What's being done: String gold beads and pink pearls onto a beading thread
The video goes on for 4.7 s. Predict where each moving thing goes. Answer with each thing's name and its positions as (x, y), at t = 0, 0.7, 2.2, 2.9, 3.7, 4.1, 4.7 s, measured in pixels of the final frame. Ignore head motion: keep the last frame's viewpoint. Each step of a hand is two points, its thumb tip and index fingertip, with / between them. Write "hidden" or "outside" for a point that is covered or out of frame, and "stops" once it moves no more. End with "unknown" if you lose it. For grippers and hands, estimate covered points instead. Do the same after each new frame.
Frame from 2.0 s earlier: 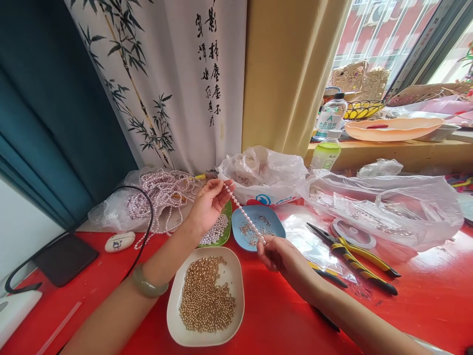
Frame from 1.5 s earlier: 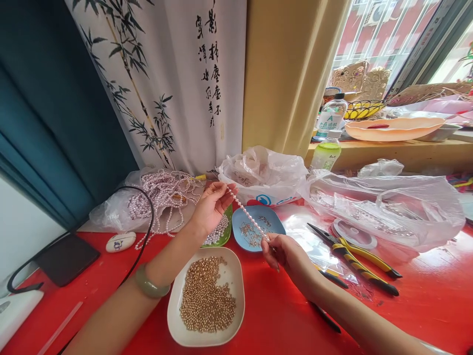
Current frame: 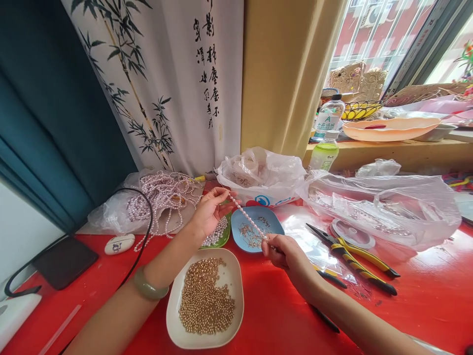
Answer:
strand of pink pearls and gold beads: (248, 217) (251, 218) (256, 238) (258, 240) (268, 256) (279, 270) (283, 274)
left hand: (228, 194)/(226, 193) (233, 196)/(230, 195) (245, 200)/(238, 205) (247, 203)/(240, 207) (252, 206)/(244, 211) (256, 210)/(249, 214) (256, 213)/(249, 216)

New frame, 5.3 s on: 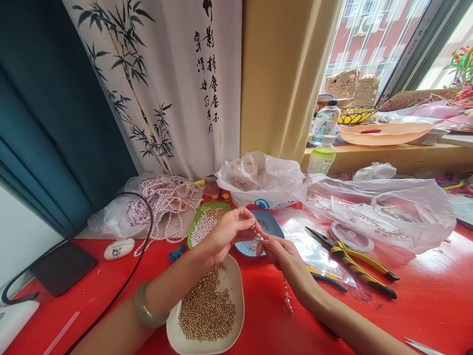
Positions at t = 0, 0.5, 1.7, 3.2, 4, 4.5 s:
strand of pink pearls and gold beads: (285, 281) (286, 284) (271, 288) (271, 291) (271, 297) (273, 300)
left hand: (259, 219)/(252, 223) (260, 220)/(253, 224) (272, 233)/(266, 238) unknown
right hand: (266, 245)/(263, 257) (264, 243)/(260, 256) (268, 228)/(259, 228) (265, 236)/(262, 238) (263, 235)/(260, 239) (259, 240)/(255, 245)

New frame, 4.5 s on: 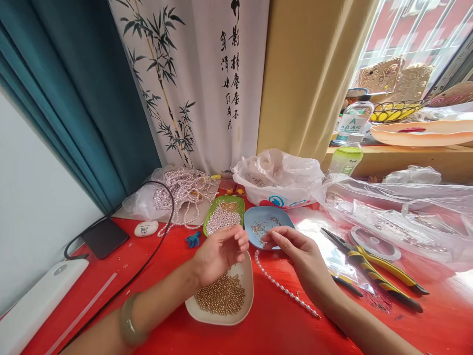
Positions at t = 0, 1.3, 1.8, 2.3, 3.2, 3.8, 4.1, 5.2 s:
strand of pink pearls and gold beads: (282, 288) (291, 293) (282, 288) (279, 288) (286, 294) (285, 291) (287, 287) (290, 292)
left hand: (241, 225)/(235, 239) (237, 228)/(228, 239) (240, 231)/(233, 239) (258, 250)/(261, 243) (260, 268)/(263, 259) (243, 241)/(244, 237) (244, 238)/(244, 238) (272, 246)/(271, 246)
right hand: (272, 232)/(268, 237) (281, 235)/(294, 247) (278, 235)/(283, 245) (267, 243)/(266, 252) (276, 233)/(273, 240) (284, 223)/(278, 225) (285, 221)/(279, 224) (278, 225)/(270, 232)

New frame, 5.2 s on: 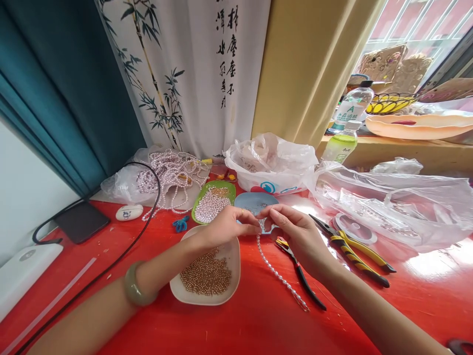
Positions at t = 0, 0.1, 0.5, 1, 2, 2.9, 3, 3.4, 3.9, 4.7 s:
strand of pink pearls and gold beads: (277, 274) (275, 271) (272, 265) (278, 277) (276, 278) (263, 273) (263, 273) (262, 273) (261, 271) (260, 270)
left hand: (262, 231)/(261, 231) (261, 228)/(260, 229) (251, 218)/(252, 217) (230, 228)/(233, 230) (229, 254)/(230, 258) (237, 235)/(235, 234) (238, 234)/(234, 234) (239, 235)/(237, 237) (237, 235)/(236, 235) (224, 194)/(228, 193)
right hand: (270, 210)/(262, 217) (270, 211)/(262, 218) (277, 205)/(270, 208) (257, 225)/(255, 228) (248, 234)/(249, 243) (245, 249)/(249, 260) (244, 251)/(248, 260) (244, 252)/(247, 261) (242, 245)/(243, 257) (242, 238)/(245, 250)

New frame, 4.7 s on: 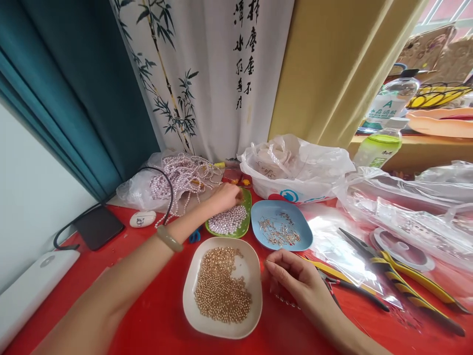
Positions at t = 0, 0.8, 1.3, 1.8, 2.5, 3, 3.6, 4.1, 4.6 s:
strand of pink pearls and gold beads: (288, 303) (291, 308) (292, 311) (293, 313) (303, 313) (296, 312) (296, 312) (297, 310) (310, 299)
left hand: (239, 202)/(242, 200) (238, 189)/(240, 191) (237, 192)/(237, 192) unknown
right hand: (265, 259)/(267, 274) (266, 261)/(267, 275) (266, 263)/(268, 276) (266, 263)/(268, 277) (275, 260)/(279, 274) (271, 265)/(275, 276) (272, 266)/(275, 275) (271, 259)/(274, 270) (285, 250)/(282, 258)

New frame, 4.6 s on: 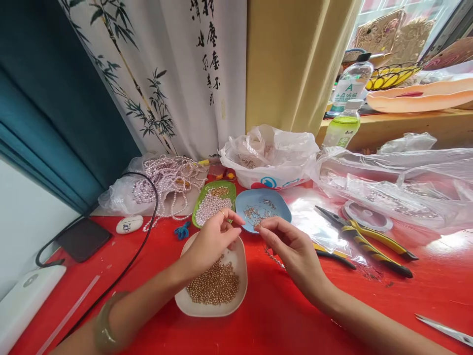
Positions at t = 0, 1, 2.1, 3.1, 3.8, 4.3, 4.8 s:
strand of pink pearls and gold beads: (283, 266) (278, 299) (250, 319) stops
left hand: (242, 229)/(243, 225) (262, 247)/(261, 251) (262, 262)/(267, 265) (263, 263)/(268, 269) (264, 263)/(269, 268) (264, 264)/(273, 267) (265, 264)/(275, 266)
right hand: (261, 229)/(260, 237) (269, 220)/(264, 227) (286, 252)/(277, 258) (288, 258)/(280, 269) (286, 259)/(277, 270) (284, 261)/(275, 272) (286, 263)/(275, 273)

